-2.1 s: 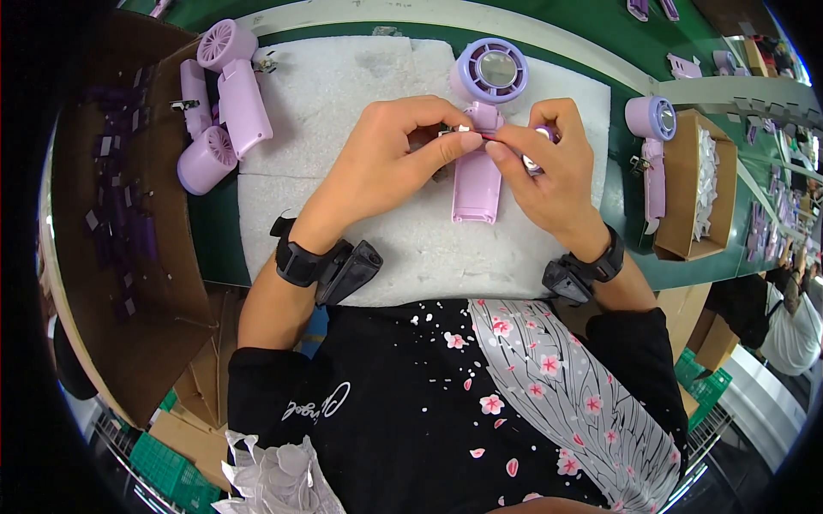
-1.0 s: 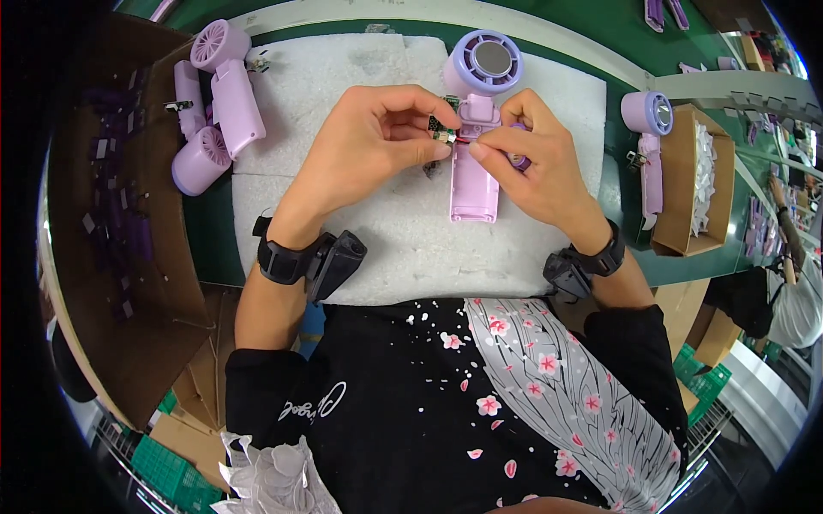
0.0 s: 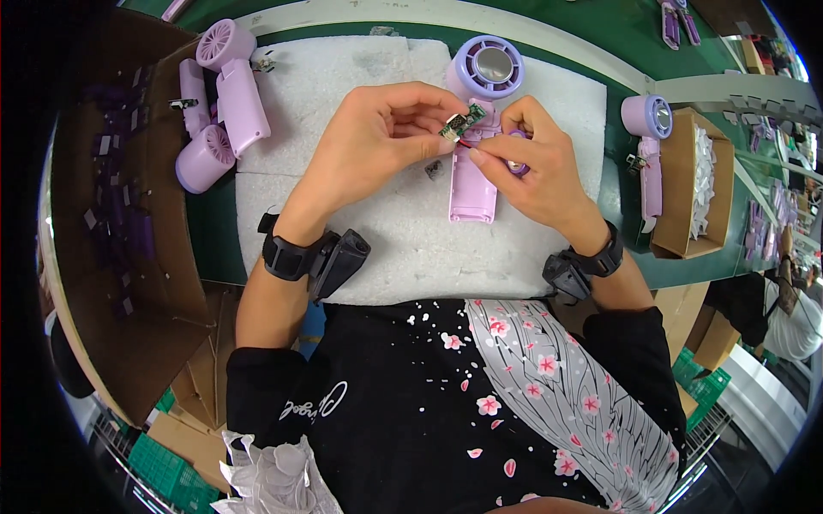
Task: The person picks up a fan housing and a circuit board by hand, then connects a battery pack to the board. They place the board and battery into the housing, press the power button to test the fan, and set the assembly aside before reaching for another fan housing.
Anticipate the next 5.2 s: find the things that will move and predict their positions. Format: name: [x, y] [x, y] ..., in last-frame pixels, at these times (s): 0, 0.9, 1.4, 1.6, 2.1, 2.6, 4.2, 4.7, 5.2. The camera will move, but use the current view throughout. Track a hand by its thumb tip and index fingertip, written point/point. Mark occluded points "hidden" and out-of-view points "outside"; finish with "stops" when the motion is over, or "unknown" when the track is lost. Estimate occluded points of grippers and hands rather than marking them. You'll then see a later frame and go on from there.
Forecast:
pink fan housing with purple head: [477, 141] [477, 141] [477, 141] [477, 141] [481, 144] [480, 145] [422, 130] [414, 123] [429, 126]
purple battery pack: [517, 152] [520, 148] [516, 145] [518, 145] [532, 156] [530, 148] [467, 143] [457, 137] [476, 141]
small green circuit board: [462, 122] [482, 126] [481, 124] [483, 124] [485, 137] [484, 139] [420, 124] [412, 117] [427, 120]
left hand: [442, 148]/[458, 112] [450, 139]/[467, 114] [450, 139]/[464, 115] [449, 134]/[464, 117] [456, 149]/[476, 119] [454, 136]/[479, 119] [399, 141]/[420, 115] [392, 134]/[414, 107] [408, 138]/[429, 111]
right hand: [476, 159]/[482, 151] [479, 142]/[487, 107] [478, 139]/[484, 106] [481, 135]/[488, 105] [492, 146]/[500, 125] [490, 141]/[500, 118] [492, 160]/[500, 156] [485, 169]/[490, 162] [499, 151]/[503, 144]

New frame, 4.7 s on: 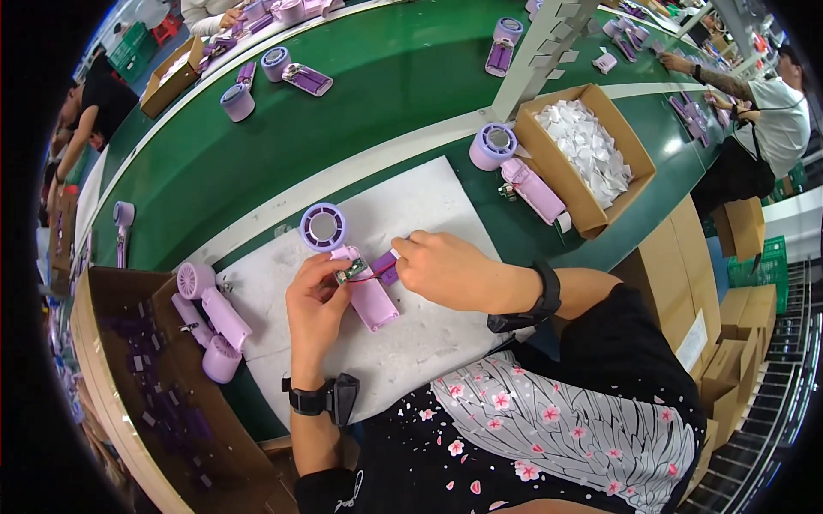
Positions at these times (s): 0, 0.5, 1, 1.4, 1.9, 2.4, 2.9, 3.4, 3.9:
pink fan housing with purple head: [354, 274] [358, 275] [361, 279] [349, 270] [346, 275] [344, 277] [338, 278] [339, 276] [374, 281]
purple battery pack: [388, 266] [402, 262] [419, 258] [425, 282] [410, 286] [386, 301] [377, 297] [370, 296] [400, 307]
small green circuit board: [351, 270] [340, 281] [341, 290] [331, 275] [333, 274] [335, 276] [330, 278] [333, 278] [370, 287]
left hand: [345, 289]/[347, 263] [357, 285]/[360, 260] [368, 279]/[371, 255] [361, 276]/[359, 250] [367, 277]/[362, 254] [363, 276]/[363, 254] [359, 277]/[364, 254] [378, 285]/[364, 251] [403, 283]/[397, 246]
right hand: [422, 277]/[423, 269] [422, 259]/[423, 251] [435, 197]/[423, 162] [424, 291]/[387, 258] [449, 315]/[382, 268] [422, 317]/[375, 280] [421, 310]/[389, 290] [405, 304]/[381, 268] [423, 270]/[408, 261]

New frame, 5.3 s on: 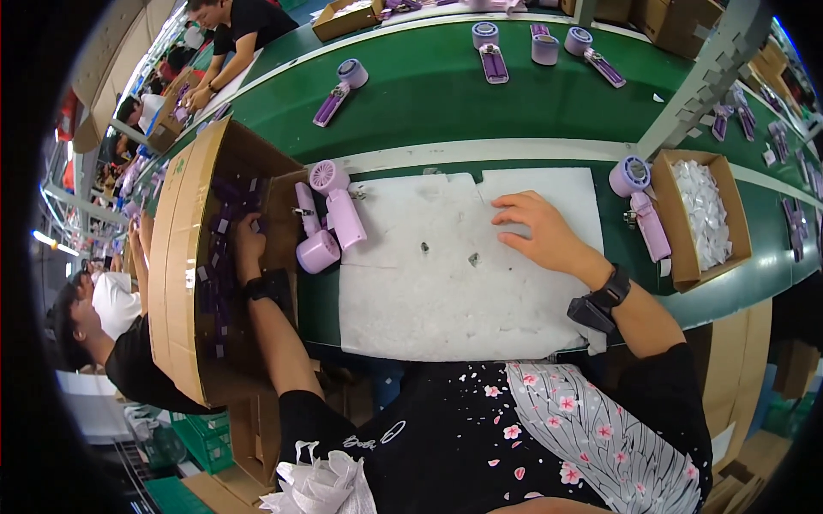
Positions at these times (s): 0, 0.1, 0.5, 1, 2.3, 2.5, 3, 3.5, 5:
pink fan housing with purple head: [341, 206] [341, 206] [341, 206] [336, 203] [509, 223] stops
purple battery pack: hidden hidden [408, 202] [529, 224] [537, 237] [523, 251] [521, 255] [524, 252] [548, 241]
small green circuit board: [359, 193] [359, 193] [359, 193] [359, 193] [483, 233] [488, 237] [490, 232] [501, 225] [484, 230]
left hand: [252, 234]/[257, 213] [252, 236]/[253, 215] [377, 233]/[369, 186] [356, 221]/[345, 189] [481, 243]/[492, 225] [481, 249]/[494, 228] [480, 250]/[496, 231] [486, 249]/[500, 234] [489, 245]/[501, 224]
right hand: [503, 238]/[499, 224] [501, 237]/[498, 225] [516, 214]/[487, 213] [519, 213]/[509, 195] [523, 233]/[528, 215] [514, 246]/[514, 227] [517, 249]/[514, 234] [519, 247]/[514, 230] [512, 242]/[510, 232]

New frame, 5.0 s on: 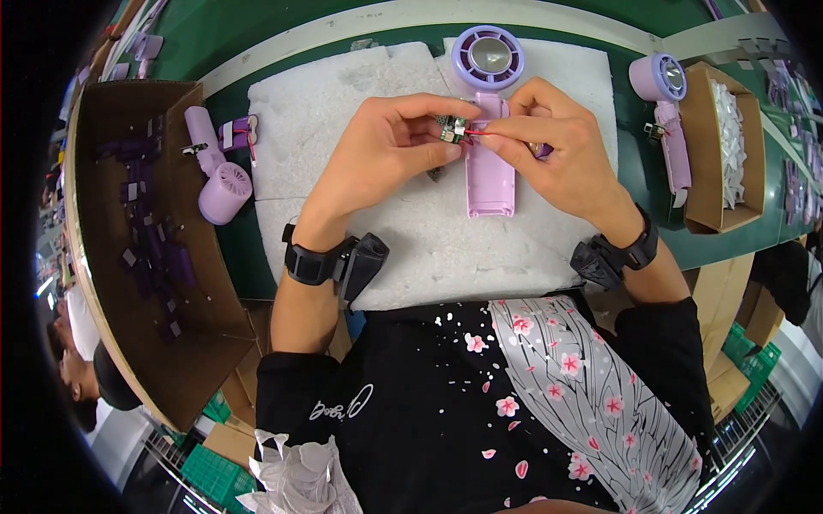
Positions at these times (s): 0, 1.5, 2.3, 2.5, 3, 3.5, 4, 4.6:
purple battery pack: [541, 146] [526, 153] [533, 146] [532, 141] [538, 144] [546, 152] [546, 152] [540, 154]
small green circuit board: [451, 128] [452, 116] [492, 120] [494, 118] [495, 120] [501, 131] [498, 132] [497, 138]
left hand: [459, 149]/[475, 118] [458, 142]/[454, 104] [461, 141]/[473, 107] [463, 137]/[473, 113] [463, 136]/[474, 111] [470, 146]/[491, 111] [471, 138]/[492, 109] [469, 151]/[496, 127]
right hand: [492, 144]/[488, 130] [489, 143]/[493, 136] [491, 136]/[490, 99] [492, 134]/[492, 99] [496, 134]/[498, 103] [510, 140]/[512, 118] [511, 140]/[510, 120] [503, 168]/[518, 123]

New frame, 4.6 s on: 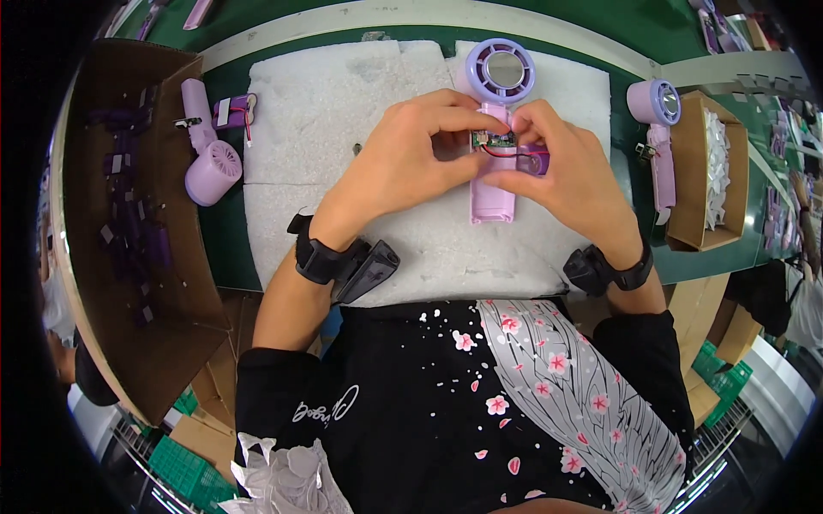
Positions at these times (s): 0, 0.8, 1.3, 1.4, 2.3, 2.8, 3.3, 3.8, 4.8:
pink fan housing with purple head: [494, 144] [466, 126] [473, 122] [475, 122] [460, 108] [461, 112] [461, 111] [463, 111] [483, 123]
purple battery pack: [534, 159] [512, 149] [519, 140] [522, 140] [511, 139] [524, 159] [491, 168] [475, 156] [494, 164]
small green circuit board: [494, 140] [462, 124] [471, 116] [473, 116] [460, 102] [464, 108] [471, 104] [474, 104] [486, 123]
left hand: [465, 150]/[494, 129] [444, 139]/[468, 113] [453, 130]/[482, 108] [456, 130]/[484, 109] [442, 117]/[465, 91] [452, 126]/[469, 95] [455, 120]/[473, 93] [455, 118]/[474, 96] [480, 153]/[500, 105]
right hand: [497, 170]/[515, 128] [530, 164]/[533, 154] [541, 156]/[543, 151] [538, 156]/[541, 151] [496, 159]/[491, 112] [545, 222]/[487, 114] [505, 208]/[481, 127] [487, 193]/[483, 148] [498, 187]/[490, 142]

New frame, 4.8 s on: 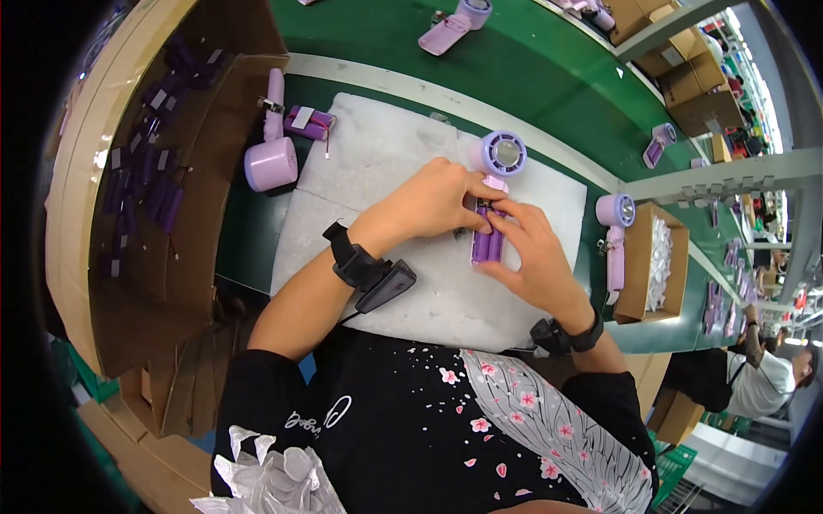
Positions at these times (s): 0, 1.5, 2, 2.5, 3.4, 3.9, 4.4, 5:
purple battery pack: hidden [347, 112] [514, 203] [528, 212] [510, 232] [508, 238] [521, 231] [527, 229]
small green circuit board: [437, 17] [437, 17] hidden hidden [465, 213] [468, 214] [467, 210] [474, 210]
left hand: [477, 228]/[501, 194] [351, 109]/[371, 92] [508, 180]/[527, 178] [538, 195]/[553, 168] [463, 220]/[476, 206] [459, 221]/[480, 217] [462, 224]/[473, 216] [487, 205]/[482, 211]
right hand: [486, 258]/[491, 220] [509, 265]/[507, 242] [603, 370]/[600, 355] [530, 216]/[559, 165] [488, 229]/[489, 219] [485, 233]/[486, 223] [489, 229]/[490, 215] [495, 216]/[497, 205]

